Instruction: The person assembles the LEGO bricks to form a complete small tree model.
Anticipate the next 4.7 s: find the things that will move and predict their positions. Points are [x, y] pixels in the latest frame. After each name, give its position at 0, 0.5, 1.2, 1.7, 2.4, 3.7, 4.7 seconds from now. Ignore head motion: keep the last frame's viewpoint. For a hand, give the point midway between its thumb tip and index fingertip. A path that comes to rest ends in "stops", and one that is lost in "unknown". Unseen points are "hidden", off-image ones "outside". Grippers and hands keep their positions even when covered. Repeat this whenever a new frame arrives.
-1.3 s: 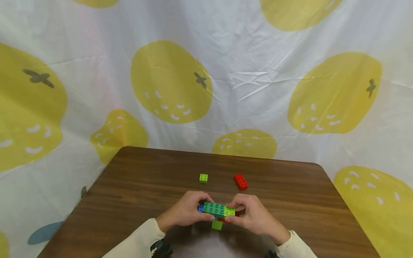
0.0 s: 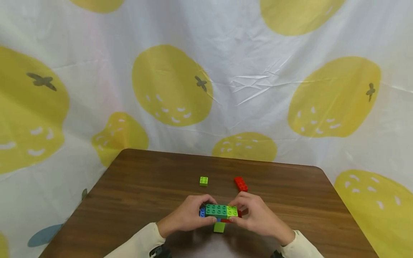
red rectangular LEGO brick: [241, 184] [241, 184] [241, 184] [239, 182] [242, 182] [226, 192] [219, 207]
right hand: [230, 209] [226, 210] [229, 189] [237, 180] [241, 180] [224, 189] [217, 204]

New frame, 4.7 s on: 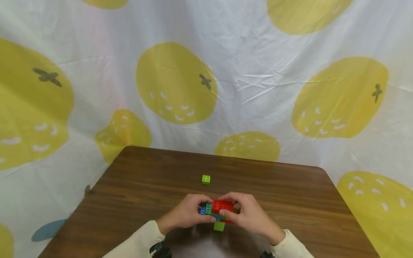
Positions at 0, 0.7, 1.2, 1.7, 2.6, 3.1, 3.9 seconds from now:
left hand: [218, 208] [218, 210] [219, 211] [219, 210] [207, 182] [209, 177] [210, 178]

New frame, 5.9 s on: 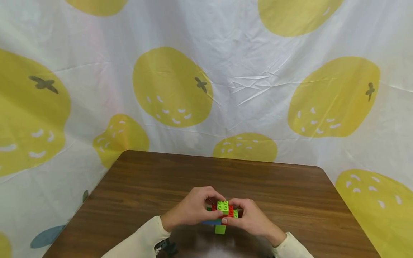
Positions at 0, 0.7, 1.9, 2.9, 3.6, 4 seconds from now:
multicolored LEGO tree model: [220, 220] [220, 221] [221, 218] [221, 217] [218, 209] [217, 201]
red rectangular LEGO brick: [224, 212] [224, 213] [223, 212] [223, 209] [220, 197] [218, 189]
lime green square LEGO brick: [223, 207] [223, 207] [223, 207] [224, 203] [220, 190] [218, 183]
left hand: [225, 204] [226, 205] [218, 206] [214, 205] [212, 197] [211, 193]
right hand: [223, 210] [224, 209] [229, 208] [233, 206] [229, 194] [225, 191]

